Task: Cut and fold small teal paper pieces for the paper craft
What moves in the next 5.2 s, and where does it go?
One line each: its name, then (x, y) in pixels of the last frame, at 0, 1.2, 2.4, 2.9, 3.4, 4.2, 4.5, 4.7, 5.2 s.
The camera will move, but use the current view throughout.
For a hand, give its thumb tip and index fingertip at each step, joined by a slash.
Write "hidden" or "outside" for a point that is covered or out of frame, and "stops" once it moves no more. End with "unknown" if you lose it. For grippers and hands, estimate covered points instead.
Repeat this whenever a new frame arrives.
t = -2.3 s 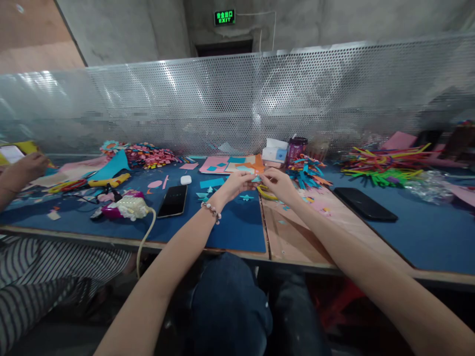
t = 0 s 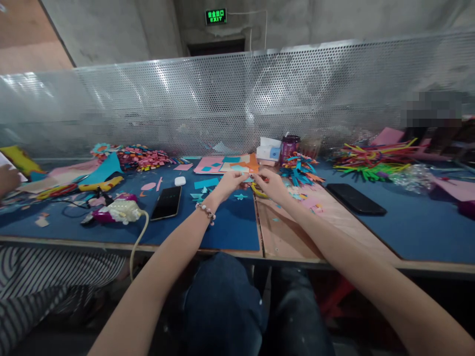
right hand: (254, 176)/(253, 180) (252, 177)/(253, 178) (251, 178)/(253, 177) (252, 180)/(254, 178) (254, 179)/(256, 177) (256, 180)/(258, 178) (256, 181)/(258, 179) (256, 179)/(257, 179) (257, 174)/(257, 171)

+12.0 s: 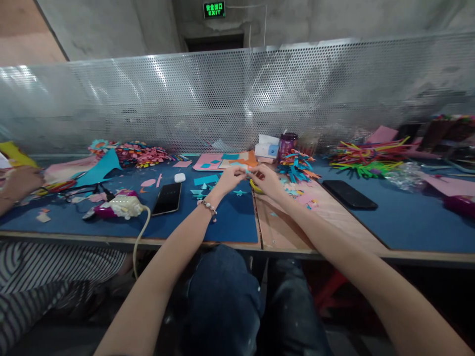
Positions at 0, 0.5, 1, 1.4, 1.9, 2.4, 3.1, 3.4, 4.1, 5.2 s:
left hand: (248, 176)/(249, 175) (248, 170)/(253, 185) (250, 170)/(255, 177) (256, 176)/(258, 184) (256, 176)/(259, 180) (255, 177)/(258, 183) (253, 173)/(257, 177) (253, 176)/(257, 180) stops
right hand: (250, 175)/(249, 173) (255, 173)/(254, 177) (255, 169)/(251, 174) (257, 171)/(257, 179) (255, 174)/(254, 178) (254, 176)/(256, 178) (254, 172)/(253, 175) stops

